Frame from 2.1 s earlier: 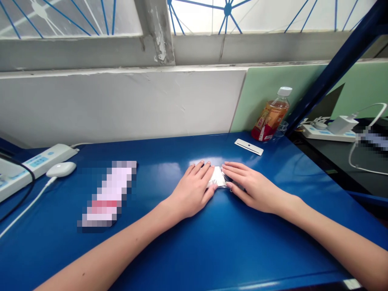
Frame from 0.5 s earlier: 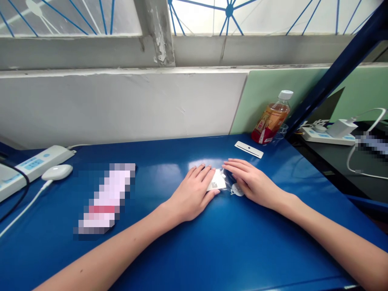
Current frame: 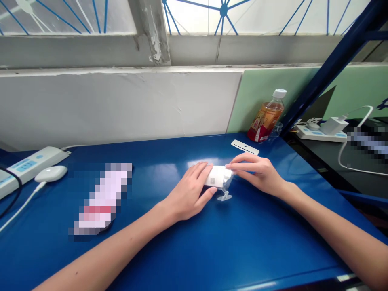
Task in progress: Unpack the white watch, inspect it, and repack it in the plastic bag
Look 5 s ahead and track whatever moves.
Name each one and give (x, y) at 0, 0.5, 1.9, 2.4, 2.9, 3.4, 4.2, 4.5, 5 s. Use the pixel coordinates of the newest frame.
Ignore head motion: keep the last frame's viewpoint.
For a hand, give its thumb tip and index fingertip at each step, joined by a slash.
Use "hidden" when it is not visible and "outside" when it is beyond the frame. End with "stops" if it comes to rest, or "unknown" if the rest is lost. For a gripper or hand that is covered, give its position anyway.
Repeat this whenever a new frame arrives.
clear plastic bag with white card and round tag: (219, 176) (224, 184) (217, 183) (215, 180) (217, 181) (217, 181) (217, 180) (215, 180) (214, 181)
white wristwatch: hidden (226, 176) (217, 175) (215, 174) (217, 173) (218, 173) (219, 173) (221, 175) (223, 179)
left hand: (214, 188)/(214, 166) (207, 191)/(208, 157) (212, 186)/(206, 160) (215, 197)/(207, 162) (216, 201)/(207, 165) (215, 199)/(207, 163) (209, 191)/(209, 161) (209, 184)/(209, 169) (214, 196)/(206, 169)
right hand: (236, 171)/(226, 170) (231, 164)/(226, 165) (224, 196)/(218, 164) (221, 194)/(219, 162) (231, 197)/(222, 160) (232, 198)/(221, 161) (230, 185)/(220, 163) (229, 182)/(223, 166) (232, 188)/(222, 165)

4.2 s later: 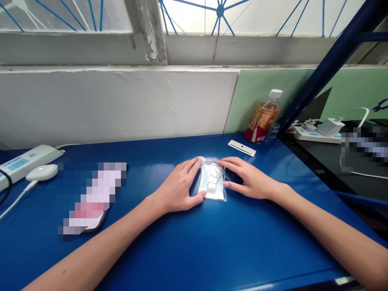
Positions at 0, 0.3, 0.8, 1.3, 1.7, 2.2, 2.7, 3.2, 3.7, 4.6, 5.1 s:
white wristwatch: (214, 173) (217, 175) (218, 180) (218, 180) (216, 181) (216, 182) (216, 181) (214, 176) hidden hidden hidden
left hand: (204, 192)/(204, 161) (204, 185)/(204, 169) (208, 197)/(202, 169) (207, 194)/(203, 170) (203, 195)/(198, 168) (201, 195)/(195, 168) (202, 196)/(198, 169) (198, 188)/(198, 171) (202, 198)/(207, 172) (201, 198)/(205, 175) (200, 196)/(209, 175)
right hand: (225, 185)/(216, 163) (225, 182)/(219, 166) (227, 188)/(217, 166) (227, 189)/(216, 164) (224, 190)/(216, 162) (226, 192)/(216, 166) (226, 191)/(215, 166) (227, 186)/(218, 178) (226, 168)/(221, 169) (220, 191)/(212, 168) (226, 182)/(212, 168)

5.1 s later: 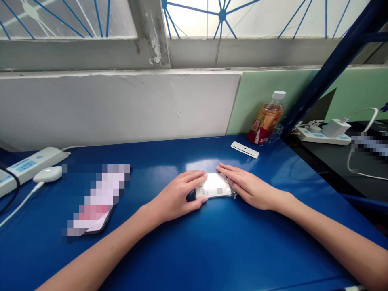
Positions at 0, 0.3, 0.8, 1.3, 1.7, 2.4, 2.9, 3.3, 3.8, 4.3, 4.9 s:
clear plastic bag with white card and round tag: (214, 186) (214, 186) (209, 184) (207, 186) (207, 185) (208, 184) (209, 183) (207, 185) (211, 184) (198, 178) (198, 178)
white wristwatch: hidden hidden hidden hidden (223, 181) (228, 182) (246, 169) (250, 162) (240, 154) (209, 155) (211, 156)
left hand: (204, 198)/(213, 177) (204, 200)/(212, 179) (194, 195)/(203, 175) (204, 197)/(211, 175) (202, 195)/(209, 175) (203, 195)/(209, 175) (201, 195)/(206, 175) (201, 195)/(207, 176) (220, 187)/(226, 178) (221, 180)/(229, 187) (219, 183)/(231, 192)
right hand: (230, 184)/(215, 170) (232, 183)/(215, 171) (230, 180)/(221, 177) (224, 194)/(217, 182) (231, 187)/(222, 181) (228, 192)/(221, 180) (241, 176)/(239, 171) (250, 152)/(247, 163) (238, 135)/(225, 143) (213, 143)/(195, 144) (218, 140)/(193, 155)

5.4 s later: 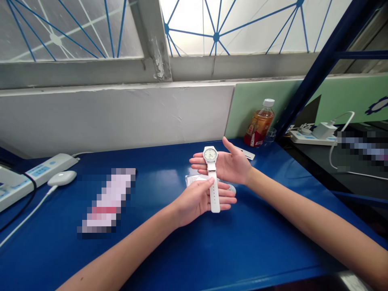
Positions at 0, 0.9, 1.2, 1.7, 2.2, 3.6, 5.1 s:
left hand: (215, 178)/(229, 189) (215, 176)/(225, 184) (216, 178)/(229, 185) (216, 179)/(229, 186) (216, 176)/(227, 184) (224, 185)/(228, 186) (223, 181)/(225, 182)
right hand: (222, 138)/(196, 155) (221, 139)/(198, 155) (220, 141)/(198, 155) (218, 141)/(196, 157) (217, 145)/(195, 153) (208, 156)/(199, 155) (212, 153)/(200, 155)

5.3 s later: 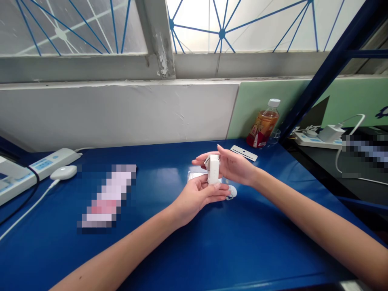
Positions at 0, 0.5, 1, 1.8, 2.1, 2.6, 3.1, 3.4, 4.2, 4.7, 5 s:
clear plastic bag with white card and round tag: (199, 175) (199, 175) (199, 175) (211, 185) stops
white wristwatch: (213, 167) (215, 171) (215, 170) (231, 172) (231, 176) (225, 179) (225, 180) (223, 180) hidden hidden hidden
left hand: (224, 182)/(225, 180) (225, 184)/(228, 188) (227, 182)/(227, 187) (214, 188)/(214, 174) (214, 196)/(214, 176) (214, 193)/(212, 175) (215, 194)/(212, 176) (214, 192)/(212, 175) (214, 192)/(212, 177) (215, 196)/(213, 173) (215, 195)/(213, 174)
right hand: (214, 145)/(199, 160) (223, 137)/(201, 157) (221, 140)/(201, 158) (235, 166)/(231, 165) (238, 171)/(232, 169) (230, 178)/(224, 177) (232, 183)/(226, 180) (230, 180)/(225, 177) (227, 197)/(221, 166) (234, 178)/(226, 168) (231, 183)/(222, 171)

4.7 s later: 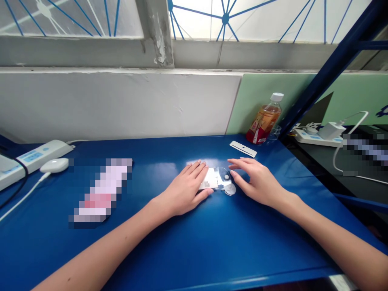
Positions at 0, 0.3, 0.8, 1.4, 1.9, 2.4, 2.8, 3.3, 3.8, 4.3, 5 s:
clear plastic bag with white card and round tag: (209, 179) (209, 179) (208, 180) (209, 180) (210, 180) (211, 183) (215, 174) (226, 176) (225, 189) (218, 185) (217, 184)
white wristwatch: hidden hidden hidden hidden hidden hidden hidden (232, 168) (224, 178) (217, 177) (216, 176)
left hand: (212, 191)/(211, 169) (212, 191)/(211, 169) (212, 190)/(211, 169) (213, 190)/(210, 169) (214, 192)/(211, 169) (214, 195)/(216, 172) (204, 183)/(208, 159) (203, 178)/(206, 158) (217, 208)/(218, 167) (213, 205)/(211, 168) (213, 205)/(212, 167)
right hand: (233, 174)/(225, 164) (229, 179)/(220, 167) (225, 190)/(213, 173) (220, 202)/(213, 176) (219, 199)/(212, 176) (228, 178)/(217, 173) (236, 173)/(229, 172) (242, 158)/(241, 165) (229, 167)/(225, 168) (229, 200)/(219, 164) (228, 201)/(219, 164)

